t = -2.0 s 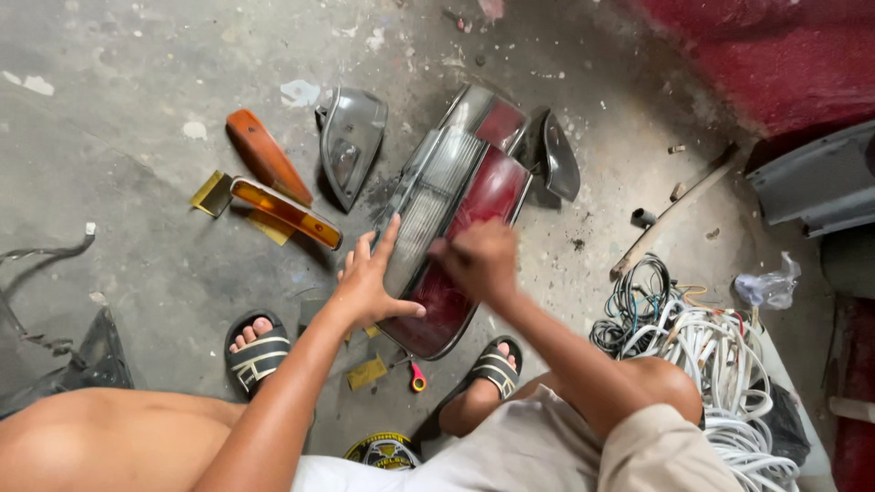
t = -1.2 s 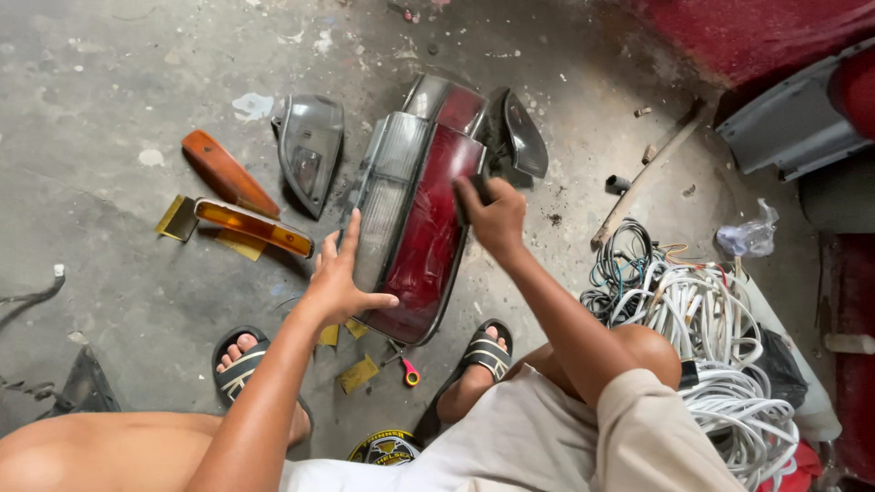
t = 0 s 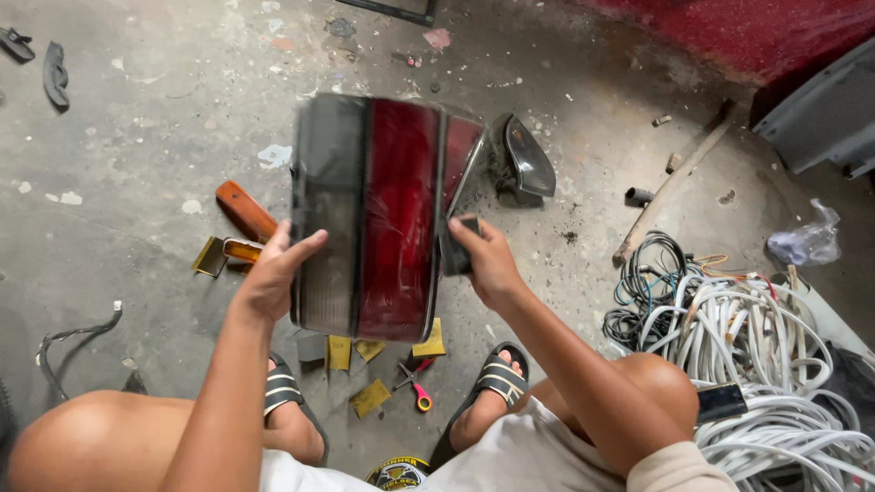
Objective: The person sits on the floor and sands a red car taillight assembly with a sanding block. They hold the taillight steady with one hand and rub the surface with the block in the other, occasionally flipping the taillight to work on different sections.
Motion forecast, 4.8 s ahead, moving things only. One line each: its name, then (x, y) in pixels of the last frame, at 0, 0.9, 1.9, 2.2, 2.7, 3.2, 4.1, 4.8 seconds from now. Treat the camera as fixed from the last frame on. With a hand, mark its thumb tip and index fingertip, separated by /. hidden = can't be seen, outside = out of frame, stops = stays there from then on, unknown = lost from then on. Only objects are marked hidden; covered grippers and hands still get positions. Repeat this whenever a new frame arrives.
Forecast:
large red and clear taillight: (369, 219) (239, 222) (291, 239) (337, 239) (370, 249) (376, 255) (396, 261) (398, 257)
dark sandpaper block: (459, 246) (386, 257) (433, 246) (449, 225) (415, 217) (399, 170) (464, 301) (458, 297)
left hand: (325, 233)/(301, 218) (212, 263)/(200, 239) (268, 259)/(248, 244) (314, 253)/(294, 238) (352, 259)/(334, 244) (352, 262)/(340, 250) (371, 261)/(361, 253) (368, 243)/(357, 237)
right hand: (448, 225)/(448, 225) (395, 264)/(402, 260) (426, 229)/(424, 238) (442, 202)/(443, 208) (413, 195)/(416, 204) (411, 168)/(395, 159) (458, 283)/(454, 284) (451, 276)/(450, 281)

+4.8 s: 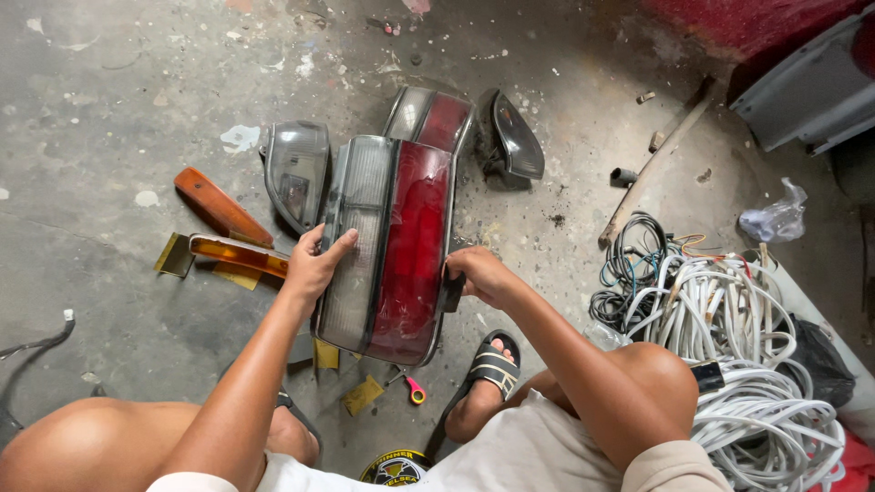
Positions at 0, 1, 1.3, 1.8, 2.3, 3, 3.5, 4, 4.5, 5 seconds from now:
large red and clear taillight: (388, 249) (384, 256) (384, 256) (394, 254) (388, 253) (397, 259) stops
dark sandpaper block: (453, 288) (413, 253) hidden hidden hidden hidden (406, 280) (404, 274) (391, 271) (404, 274)
left hand: (356, 235)/(342, 227) (379, 266)/(357, 227) (371, 267)/(358, 230) (368, 259)/(369, 230) (374, 260)/(370, 227) (373, 258)/(373, 226) (388, 252)/(371, 216) (399, 273)/(369, 211) (401, 297)/(366, 214) (405, 291)/(365, 213)
right hand: (445, 267)/(444, 273) (414, 249)/(403, 242) (376, 246)/(405, 254) (381, 240)/(401, 261) (397, 179)/(420, 201) (366, 239)/(397, 258) (397, 235)/(406, 233) (392, 257)/(396, 247) (375, 274)/(405, 222) (406, 229)/(421, 232)

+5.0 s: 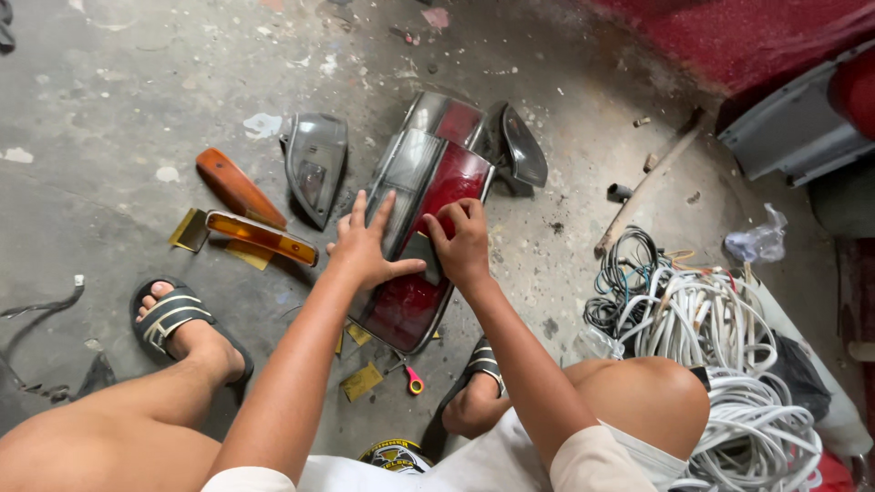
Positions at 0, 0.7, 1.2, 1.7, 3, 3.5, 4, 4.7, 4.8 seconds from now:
left hand: (425, 269)/(390, 195) (414, 248)/(387, 193) (398, 218)/(389, 195) (395, 223)/(391, 192) (389, 228)/(390, 196) stops
right hand: (427, 215)/(440, 218) (426, 259)/(432, 236) (420, 250)/(436, 235) (418, 261)/(434, 249) (395, 219)/(412, 242) (396, 215)/(416, 235) (409, 186)/(430, 208) (417, 159)/(437, 183) (396, 208)/(420, 225)

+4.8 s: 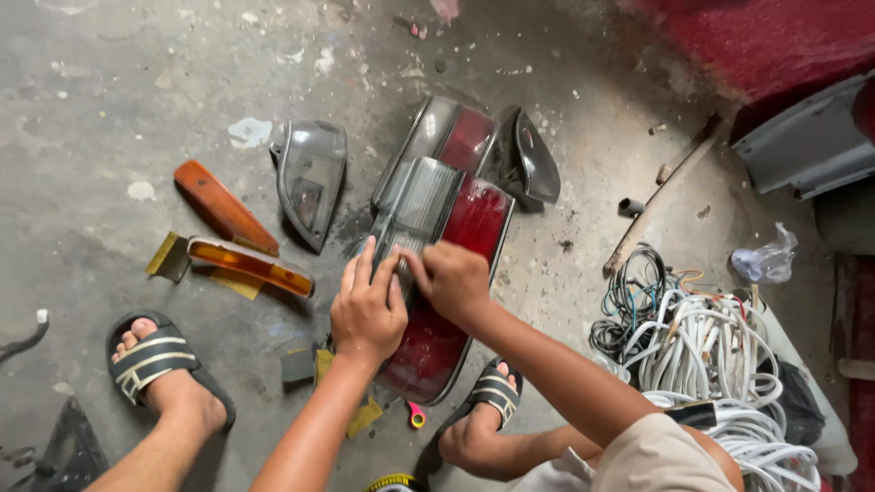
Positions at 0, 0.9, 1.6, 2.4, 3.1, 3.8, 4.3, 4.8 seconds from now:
left hand: (393, 281)/(397, 253) (395, 282)/(402, 253) (389, 276)/(403, 250) (386, 278)/(398, 249) (384, 273)/(398, 246) (388, 268)/(391, 246) (398, 263)/(392, 254) (397, 264)/(392, 255)
right hand: (406, 256)/(432, 275) (415, 257)/(439, 275) (453, 170)/(465, 202) (419, 253)/(435, 279) (397, 297)/(418, 322) (449, 213)/(463, 237) (424, 239)/(443, 263) (424, 248)/(439, 269)

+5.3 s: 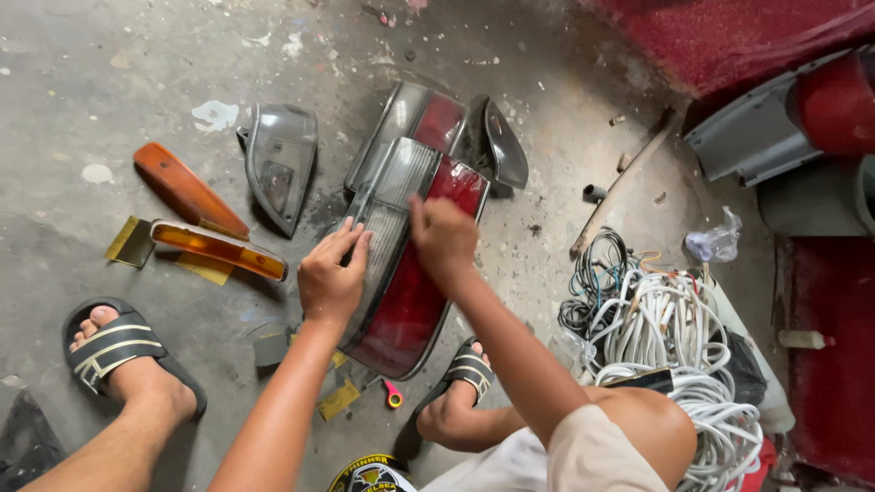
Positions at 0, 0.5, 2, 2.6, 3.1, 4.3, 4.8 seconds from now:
dark sandpaper block: hidden (458, 207) (441, 296) (434, 282) (424, 291) (450, 264) (414, 275)
left hand: (369, 234)/(364, 227) (375, 236)/(361, 230) (431, 298)/(435, 291) (414, 276)/(415, 266) (417, 289)/(407, 229) (393, 274)/(386, 236) (378, 267)/(388, 235)
right hand: (407, 206)/(422, 230) (467, 155)/(464, 190) (459, 242)/(453, 275) (437, 278)/(436, 265) (426, 283)/(426, 266) (446, 247)/(432, 229) (408, 305)/(398, 278)

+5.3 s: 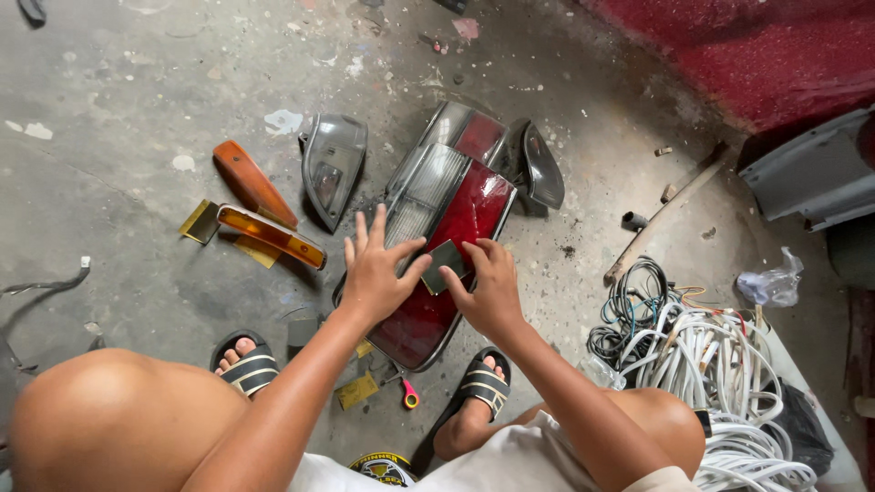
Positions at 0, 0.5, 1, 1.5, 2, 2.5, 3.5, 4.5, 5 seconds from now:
left hand: (429, 256)/(425, 244) (429, 279)/(432, 254) (435, 275)/(431, 256) (437, 274)/(435, 259) (407, 260)/(379, 223) (413, 251)/(382, 219) (401, 249)/(385, 222) stops
right hand: (442, 270)/(463, 247) (443, 285)/(450, 255) (451, 267)/(461, 248) (433, 238)/(449, 258) (430, 217)/(447, 232) (446, 189)/(462, 210) (420, 253)/(436, 274) (452, 209)/(463, 235) (450, 198)/(462, 224)

